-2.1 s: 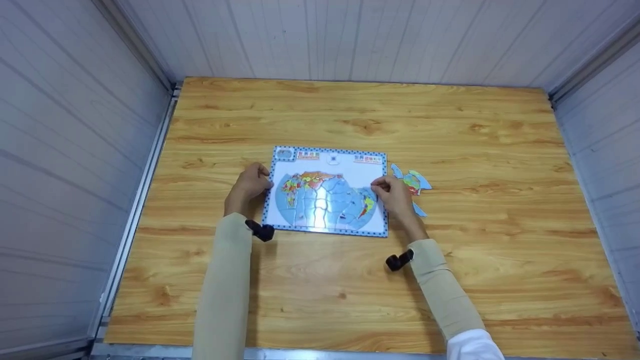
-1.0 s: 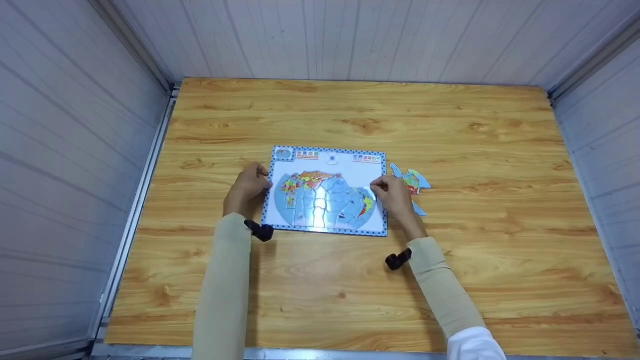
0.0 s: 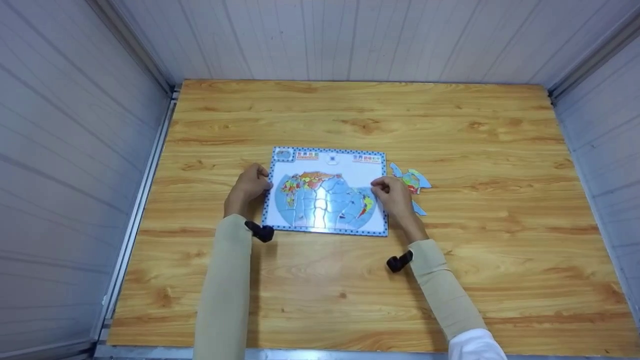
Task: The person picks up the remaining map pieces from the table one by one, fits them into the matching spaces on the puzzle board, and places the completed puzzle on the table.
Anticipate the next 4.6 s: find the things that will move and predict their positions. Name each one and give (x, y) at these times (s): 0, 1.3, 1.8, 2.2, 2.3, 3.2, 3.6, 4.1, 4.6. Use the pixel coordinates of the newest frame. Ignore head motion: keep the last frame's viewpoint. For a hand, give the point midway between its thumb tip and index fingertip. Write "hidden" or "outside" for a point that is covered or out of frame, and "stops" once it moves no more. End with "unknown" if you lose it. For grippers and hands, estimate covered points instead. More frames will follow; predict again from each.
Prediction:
right hand: (369, 184) (395, 177) (404, 180) (409, 182) stops

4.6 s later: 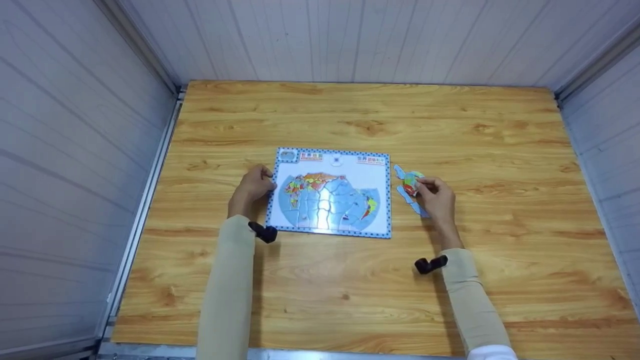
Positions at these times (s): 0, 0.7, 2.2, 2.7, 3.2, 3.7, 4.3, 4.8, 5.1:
green and red North America puzzle piece: (411, 185) (399, 180) (370, 178) (364, 179) (357, 178) stops
right hand: (413, 180) (401, 176) (373, 172) (366, 173) (361, 173) stops

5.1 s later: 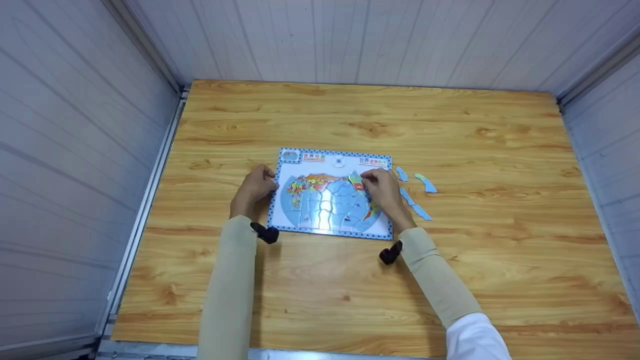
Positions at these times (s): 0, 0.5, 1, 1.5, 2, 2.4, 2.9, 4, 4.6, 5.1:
right hand: (359, 175) (357, 177) (356, 178) (356, 178) (363, 177) (369, 176) (382, 175) (410, 179) (421, 179) (423, 182)

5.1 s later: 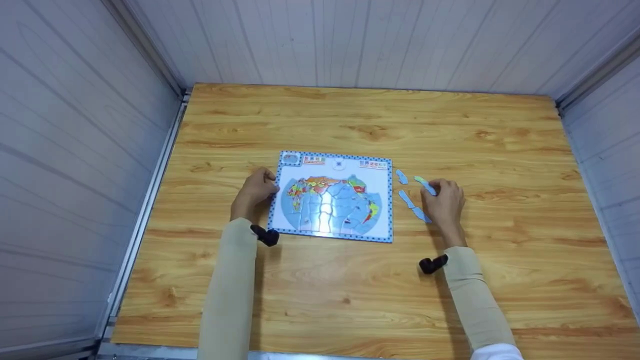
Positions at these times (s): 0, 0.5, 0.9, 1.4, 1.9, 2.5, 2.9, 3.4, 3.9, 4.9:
curved blue puzzle piece with green tip: (426, 185) (427, 186) (426, 186) (427, 187) (426, 186) (423, 184) (420, 184) (416, 183) (410, 182) (398, 180)
right hand: (423, 184) (426, 186) (425, 186) (428, 186) (428, 185) (425, 184) (422, 182) (417, 181) (410, 181) (398, 178)

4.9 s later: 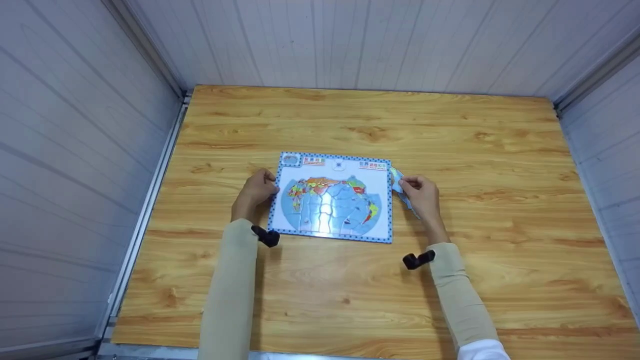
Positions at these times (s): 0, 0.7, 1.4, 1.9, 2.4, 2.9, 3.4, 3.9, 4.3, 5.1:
curved blue puzzle piece with green tip: (397, 181) (387, 181) (380, 182) (376, 182) (372, 183) (368, 183) stops
right hand: (398, 179) (389, 179) (382, 180) (378, 180) (374, 181) (371, 181) stops

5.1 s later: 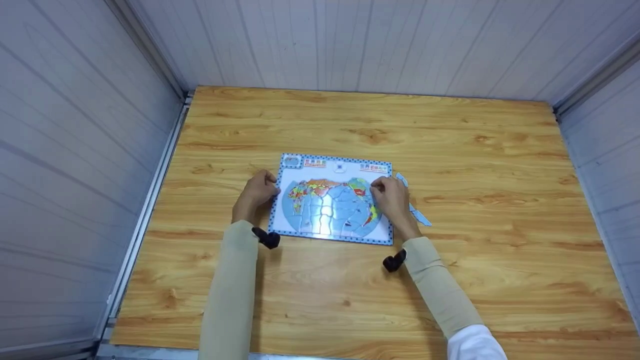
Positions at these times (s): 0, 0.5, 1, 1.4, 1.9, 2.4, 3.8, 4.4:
right hand: (368, 184) (369, 184) (375, 185) (382, 186) (391, 187) (399, 190) (415, 203) (417, 209)

